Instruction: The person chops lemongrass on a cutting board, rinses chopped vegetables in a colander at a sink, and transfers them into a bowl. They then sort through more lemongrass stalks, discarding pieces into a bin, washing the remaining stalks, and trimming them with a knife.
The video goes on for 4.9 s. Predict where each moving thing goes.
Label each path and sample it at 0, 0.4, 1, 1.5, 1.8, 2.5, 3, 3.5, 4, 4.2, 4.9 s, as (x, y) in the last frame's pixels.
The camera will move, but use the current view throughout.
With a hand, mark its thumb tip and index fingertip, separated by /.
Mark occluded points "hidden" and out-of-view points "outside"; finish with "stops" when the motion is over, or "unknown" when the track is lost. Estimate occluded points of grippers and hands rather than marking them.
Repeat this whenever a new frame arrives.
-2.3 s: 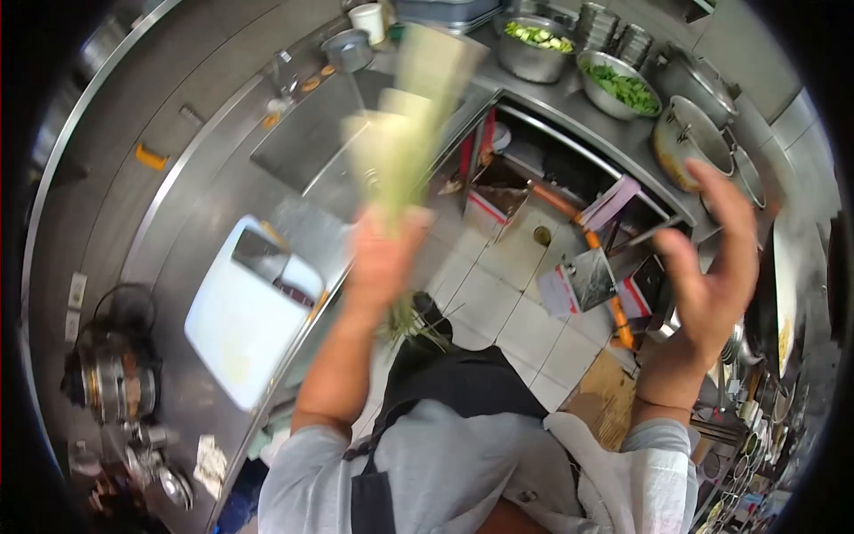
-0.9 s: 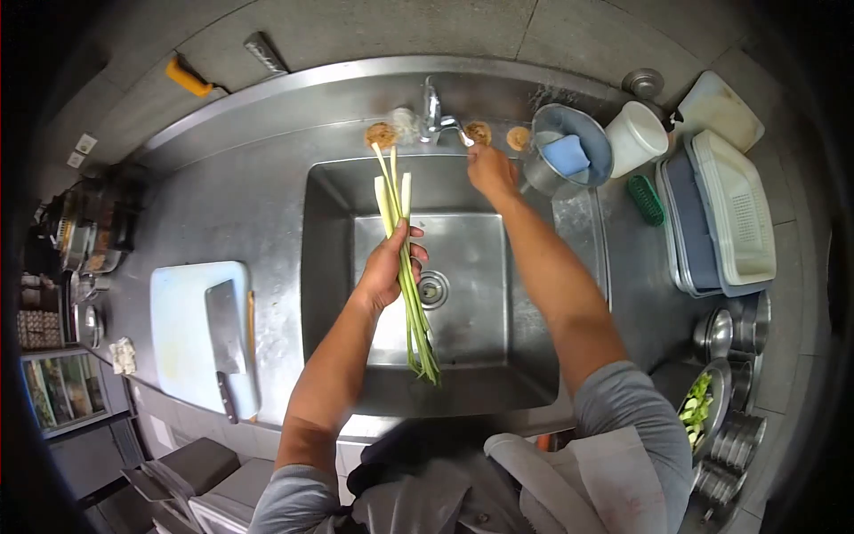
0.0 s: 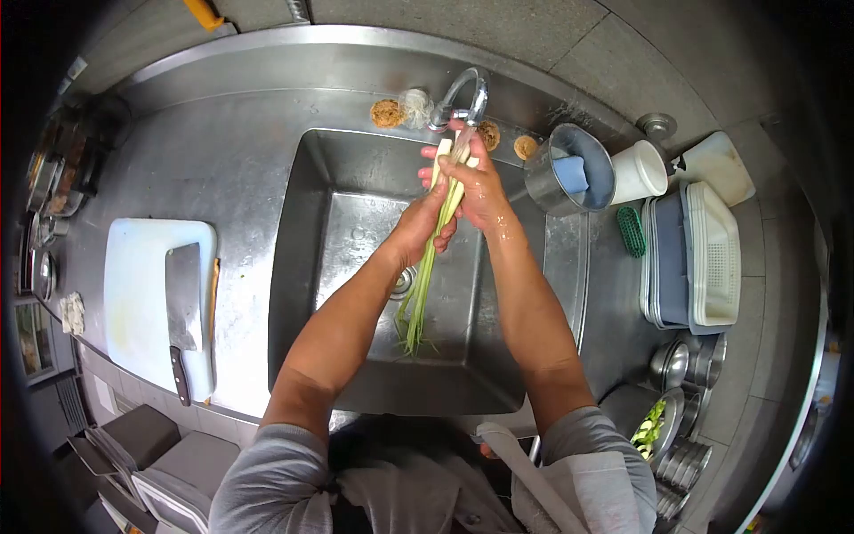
bunch of lemongrass stalks: (434, 240) (430, 252) (454, 270) (420, 167) (419, 164) (418, 193) (211, 213) (408, 287) (357, 428) (207, 498) (152, 426)
cleaver with dark wooden handle: (183, 312) (183, 312) (183, 312) (183, 312) (183, 312) (183, 312) (183, 312) (183, 312) (183, 312) (183, 312) (203, 319)
left hand: (442, 179)/(459, 214) (446, 195)/(453, 195) (462, 159)/(466, 165) (415, 126)/(431, 136) (410, 115)/(424, 131) (430, 203)/(435, 207) (229, 197)/(250, 189) (422, 309)/(429, 299) (337, 463)/(327, 425) (219, 513)/(213, 488) (159, 445)/(165, 445)
right hand: (446, 149)/(446, 135) (429, 153)/(437, 144) (452, 252)/(437, 257) (424, 183)/(420, 195) (453, 197)/(446, 228) (442, 239)/(423, 264) (466, 119)/(464, 128) (410, 302)/(400, 237) (584, 390)/(546, 401) (207, 516)/(210, 522) (209, 405)/(209, 365)

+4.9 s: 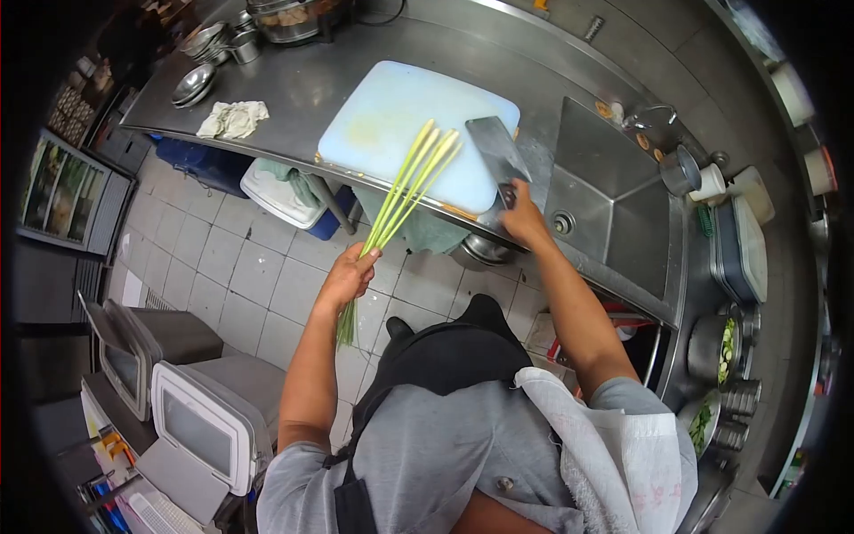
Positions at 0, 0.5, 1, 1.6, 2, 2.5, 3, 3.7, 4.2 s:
bunch of lemongrass stalks: (390, 220) (401, 214) (374, 185) (370, 180) (377, 181) (375, 185) (378, 186) (389, 181) (403, 170)
cleaver with dark wooden handle: (499, 158) (482, 171) (480, 187) (478, 196) (615, 138) (478, 190) (477, 184) (475, 173) (488, 156)
left hand: (379, 249)/(379, 258) (385, 238)/(380, 250) (360, 209)/(353, 217) (353, 204)/(344, 212) (356, 204)/(345, 214) (357, 212)/(350, 219) (352, 214)/(346, 216) (371, 202)/(363, 205) (393, 190)/(385, 192)
right hand: (498, 215)/(515, 183) (492, 240)/(508, 201) (475, 248)/(488, 212) (466, 257)/(477, 218) (514, 183)/(551, 156) (475, 261)/(484, 220) (473, 236)/(492, 194) (466, 248)/(476, 207) (462, 232)/(480, 188)

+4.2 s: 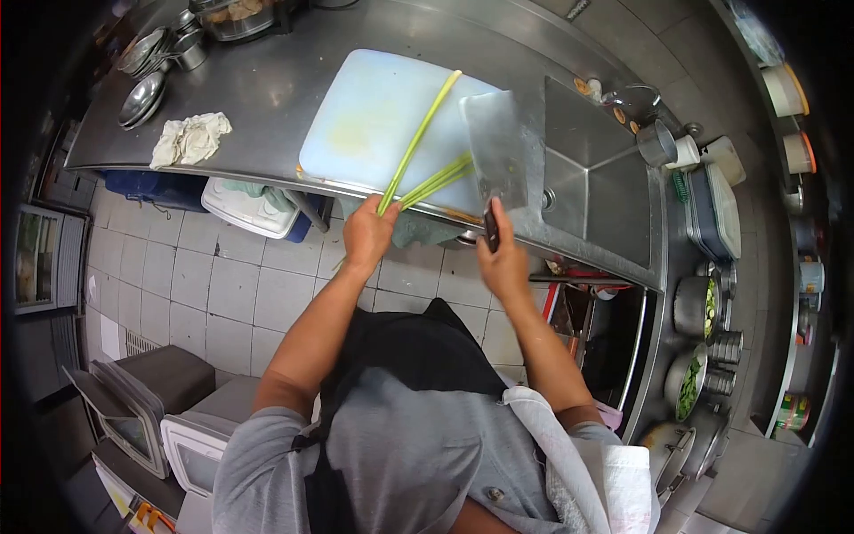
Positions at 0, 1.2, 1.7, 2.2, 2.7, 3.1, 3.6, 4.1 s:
bunch of lemongrass stalks: (407, 180) (394, 193) (390, 192) (369, 207) (358, 209) (350, 207) (356, 204) (364, 198)
cleaver with dark wooden handle: (494, 158) (496, 158) (456, 189) (455, 193) (491, 163) (508, 189) (513, 184) (481, 207)
left hand: (399, 204)/(388, 206) (397, 218)/(389, 216) (392, 217)/(384, 213) (367, 235)/(358, 234) (338, 245)/(329, 242) (333, 243)/(325, 240) (341, 235)/(333, 234) (356, 232)/(348, 230)
right hand: (481, 245)/(499, 199) (480, 251)/(500, 206) (477, 262)/(475, 215) (472, 261)/(474, 214) (484, 251)/(499, 204) (500, 272)/(507, 230) (495, 274)/(506, 230) (496, 283)/(500, 233)

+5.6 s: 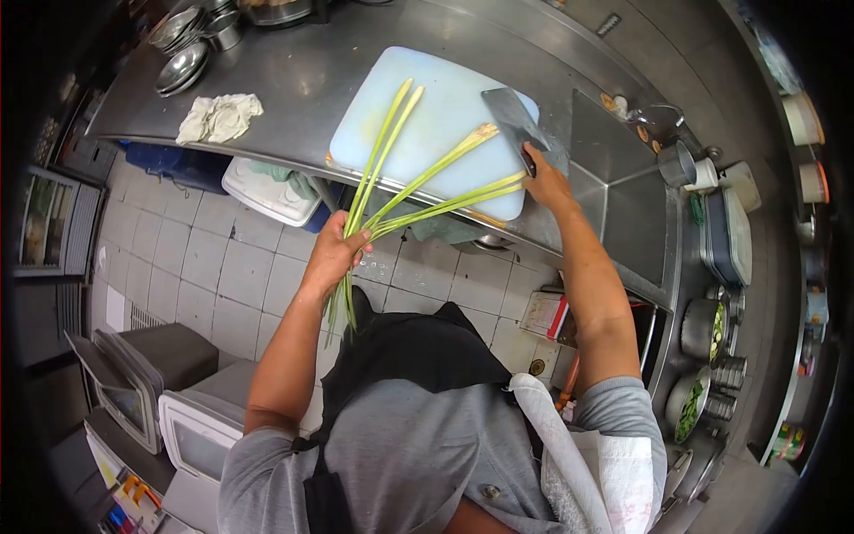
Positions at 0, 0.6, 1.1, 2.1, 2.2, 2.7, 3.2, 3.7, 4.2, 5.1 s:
bunch of lemongrass stalks: (382, 200) (383, 205) (426, 181) (429, 165) (429, 172) (401, 177) (391, 177) (390, 180) (389, 181) (395, 183)
cleaver with dark wooden handle: (518, 129) (496, 176) (556, 203) (603, 209) (595, 200) (574, 139) (534, 180) (566, 160) (541, 177) (498, 172)
left hand: (371, 232)/(364, 228) (356, 236)/(353, 230) (417, 201)/(415, 193) (414, 185)/(432, 172) (411, 198)/(433, 184) (368, 212)/(391, 194) (359, 218)/(381, 201) (361, 212)/(383, 195) (364, 214)/(383, 196) (392, 211)/(399, 202)
right hand: (530, 180)/(528, 144) (537, 240)/(526, 203) (557, 278)/(566, 241) (569, 279)/(594, 251) (561, 271)/(587, 239) (556, 242)/(581, 198) (532, 256)/(540, 205) (557, 249)/(573, 195) (518, 264)/(532, 216) (508, 253)/(510, 194)

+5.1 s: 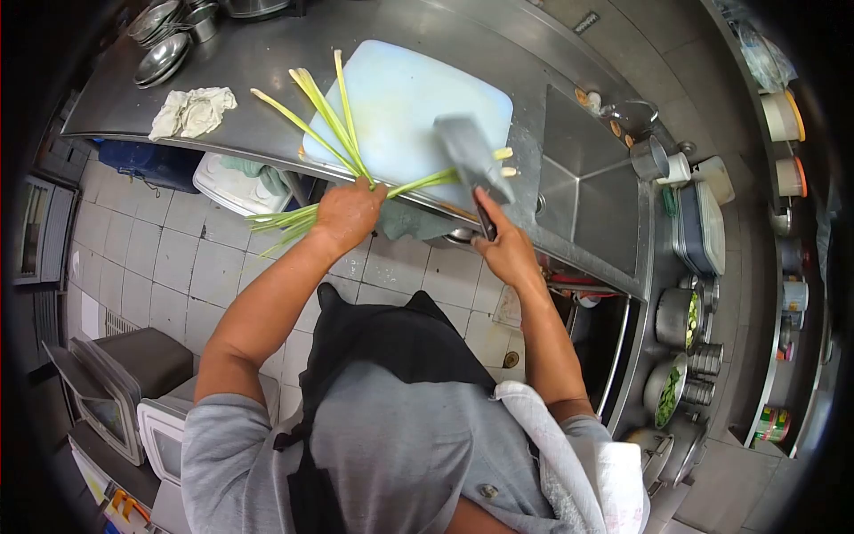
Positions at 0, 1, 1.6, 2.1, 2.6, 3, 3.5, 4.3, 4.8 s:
bunch of lemongrass stalks: (370, 176) (351, 176) (364, 176) (368, 173) (356, 171) (358, 169) (359, 172) (396, 153) (391, 158)
cleaver with dark wooden handle: (474, 164) (485, 169) (570, 126) (532, 154) (500, 193) (493, 206) (508, 165) (466, 178) (469, 175)
left hand: (366, 204)/(374, 195) (331, 202)/(338, 193) (379, 193)/(360, 204) (385, 186)/(359, 202) (366, 183)/(343, 197) (365, 185)/(343, 197) (359, 197)/(345, 195) (411, 177)/(401, 151) (405, 185)/(397, 164)
right hand: (483, 245)/(485, 186) (494, 234)/(500, 182) (532, 210)/(565, 163) (488, 226)/(519, 189) (489, 264)/(507, 223) (498, 278)/(506, 233) (498, 230)/(514, 184) (473, 256)/(469, 206) (485, 253)/(483, 199)

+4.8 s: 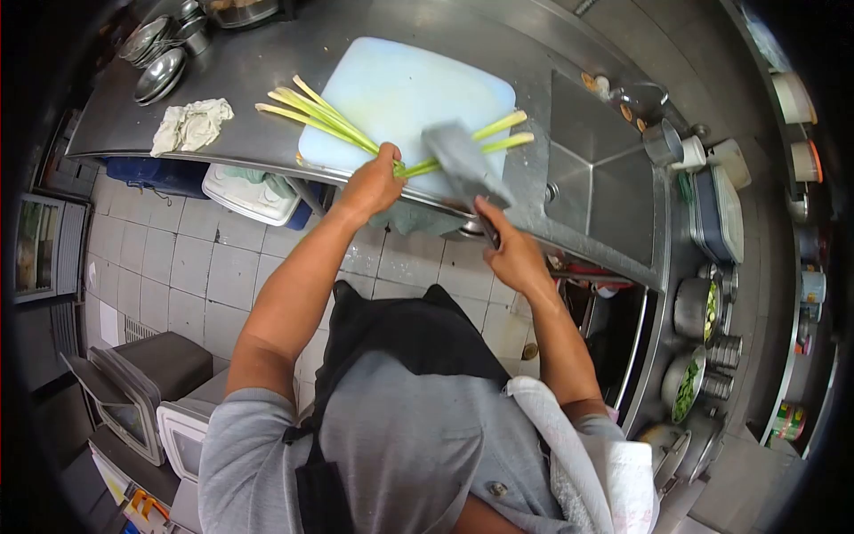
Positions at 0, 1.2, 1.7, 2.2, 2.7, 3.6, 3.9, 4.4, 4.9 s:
bunch of lemongrass stalks: (387, 158) (358, 204) (353, 209) (364, 214) (382, 204) (367, 207) (294, 182) (381, 184) (431, 168)
cleaver with dark wooden handle: (467, 171) (499, 167) (480, 187) (483, 188) (485, 187) (523, 129) (470, 109) (479, 115) (494, 125)
left hand: (403, 184)/(394, 163) (349, 238)/(331, 191) (336, 247)/(324, 200) (354, 249)/(341, 201) (355, 234)/(360, 195) (336, 245)/(345, 227) (260, 197)/(271, 178) (602, 74)/(639, 25) (416, 218)/(417, 207)
right hand: (488, 251)/(483, 195) (513, 238)/(516, 180) (490, 258)/(495, 207) (486, 267)/(489, 215) (481, 261)/(496, 212) (525, 210)/(541, 163) (487, 164)/(487, 131) (440, 7)/(418, 10) (455, 98)/(438, 108)

